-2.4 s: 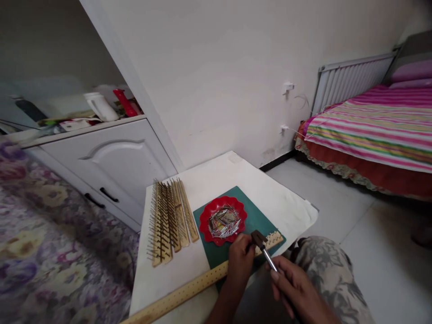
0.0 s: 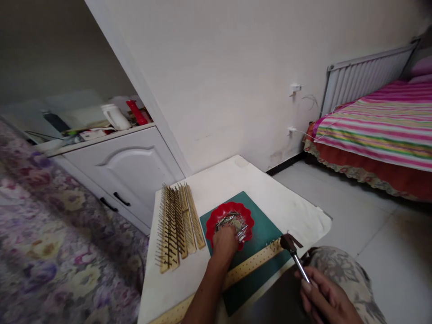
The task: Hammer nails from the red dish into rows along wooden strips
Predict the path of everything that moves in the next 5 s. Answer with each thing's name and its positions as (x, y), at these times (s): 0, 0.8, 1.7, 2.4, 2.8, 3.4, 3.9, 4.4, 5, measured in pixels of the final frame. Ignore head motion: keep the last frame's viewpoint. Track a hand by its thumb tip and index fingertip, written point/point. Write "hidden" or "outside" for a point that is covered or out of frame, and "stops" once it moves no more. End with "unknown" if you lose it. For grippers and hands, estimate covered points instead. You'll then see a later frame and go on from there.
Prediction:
claw hammer with metal shaft: (300, 265) (298, 263) (302, 264) (306, 266) (304, 266) (289, 270) (288, 269) (293, 271) (294, 271)
small steel nail: hidden (241, 233) (233, 230) (264, 251) (266, 250) hidden hidden hidden hidden
left hand: (234, 236)/(236, 236) (244, 235)/(243, 233) (237, 231)/(236, 230) (267, 251)/(270, 255) (268, 252)/(272, 255) (268, 252)/(273, 257) (267, 253)/(272, 259) (260, 255)/(264, 259) (234, 241)/(237, 241)
right hand: (302, 279)/(298, 282) (299, 276)/(295, 278) (303, 276)/(298, 276) (307, 278)/(302, 279) (306, 279)/(302, 280) (291, 280)/(290, 288) (289, 281)/(291, 292) (295, 288)/(294, 292) (296, 287)/(295, 290)

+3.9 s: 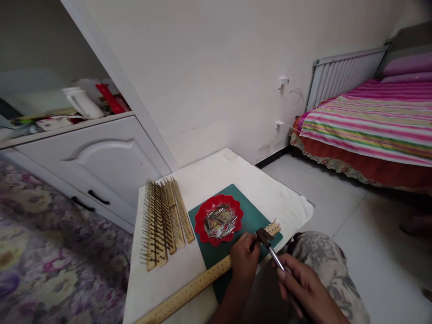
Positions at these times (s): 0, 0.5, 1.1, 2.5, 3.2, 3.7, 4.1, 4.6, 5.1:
claw hammer with metal shaft: (275, 257) (280, 258) (281, 258) (285, 253) (287, 253) (286, 253) (267, 257) (264, 257) (276, 261)
small steel nail: hidden hidden hidden (269, 270) (249, 240) (250, 240) hidden hidden hidden
left hand: (256, 243)/(260, 248) (249, 246)/(253, 249) (223, 234)/(226, 235) (277, 275)/(274, 276) (251, 240)/(253, 244) (251, 240)/(254, 244) (249, 242)/(253, 246) (249, 243)/(253, 247) (228, 239)/(232, 239)
right hand: (276, 268)/(277, 278) (281, 273)/(280, 277) (282, 272)/(281, 275) (278, 268)/(279, 261) (282, 265)/(283, 263) (282, 263)/(282, 263) (267, 267)/(265, 271) (264, 269)/(266, 276) (277, 275)/(275, 276)

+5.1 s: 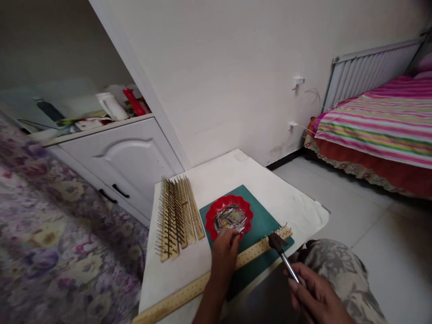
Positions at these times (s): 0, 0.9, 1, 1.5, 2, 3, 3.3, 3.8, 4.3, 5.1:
claw hammer with metal shaft: (287, 264) (288, 262) (288, 262) (287, 261) (287, 260) (287, 260) (286, 261) (287, 258) (287, 260) (309, 267)
small steel nail: hidden hidden hidden hidden hidden hidden hidden hidden (232, 214) (253, 241)
left hand: (238, 237)/(242, 238) (232, 229)/(233, 229) (231, 228)/(232, 228) (239, 225)/(238, 227) (234, 227)/(238, 227) (232, 223)/(234, 225) (231, 219)/(233, 222) (234, 219)/(235, 220) (233, 217)/(233, 219) (257, 240)/(257, 240)
right hand: (287, 277)/(285, 278) (288, 276)/(285, 277) (288, 276)/(285, 276) (286, 274)/(284, 274) (287, 274)/(283, 273) (287, 274)/(283, 274) (287, 274)/(282, 275) (287, 273)/(282, 273) (288, 277)/(285, 276) (305, 279)/(302, 275)

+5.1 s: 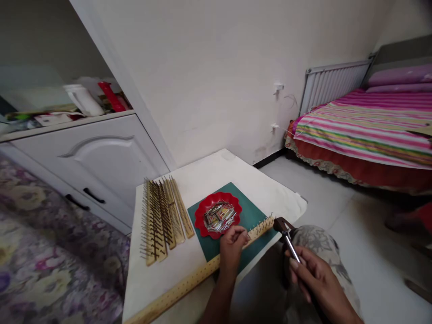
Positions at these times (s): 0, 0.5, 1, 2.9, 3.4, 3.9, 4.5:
claw hammer with metal shaft: (292, 248) (293, 251) (278, 249) hidden hidden (278, 249) (282, 250)
small steel nail: (242, 233) (250, 236) (252, 235) hidden hidden hidden hidden
small steel nail: hidden hidden hidden hidden hidden (233, 217) (243, 233)
left hand: (246, 231)/(246, 232) (252, 236)/(255, 238) (253, 235)/(256, 239) (222, 213)/(223, 215) (221, 212)/(223, 212) (236, 220)/(238, 220) (246, 233)/(247, 234)
right hand: (289, 258)/(286, 256) (293, 264)/(290, 263) (280, 261)/(277, 263) unknown

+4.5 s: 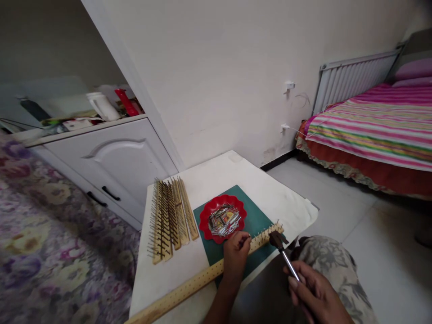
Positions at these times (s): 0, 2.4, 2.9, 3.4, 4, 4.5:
small steel nail: hidden hidden hidden (239, 247) (249, 248) hidden
left hand: (250, 239)/(251, 240) (226, 219)/(228, 219) (227, 218)/(229, 219) (239, 245)/(241, 250) (246, 249)/(250, 257) (248, 250)/(252, 257)

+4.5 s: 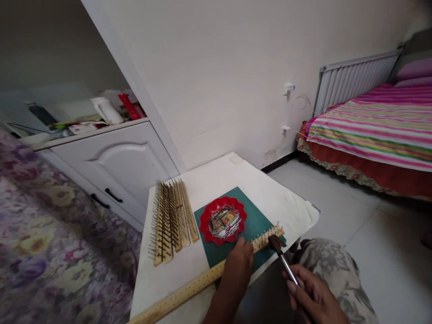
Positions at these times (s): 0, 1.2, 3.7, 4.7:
claw hammer with metal shaft: (286, 265) (269, 263) (280, 266) (286, 278)
small steel nail: hidden hidden (234, 233) (244, 242)
left hand: (248, 252)/(252, 259) (252, 249)/(254, 258) (239, 236)/(237, 237) (246, 243)/(249, 245)
right hand: (286, 278)/(285, 280) (269, 277)/(269, 281) (281, 281)/(280, 284) (288, 295)/(288, 296)

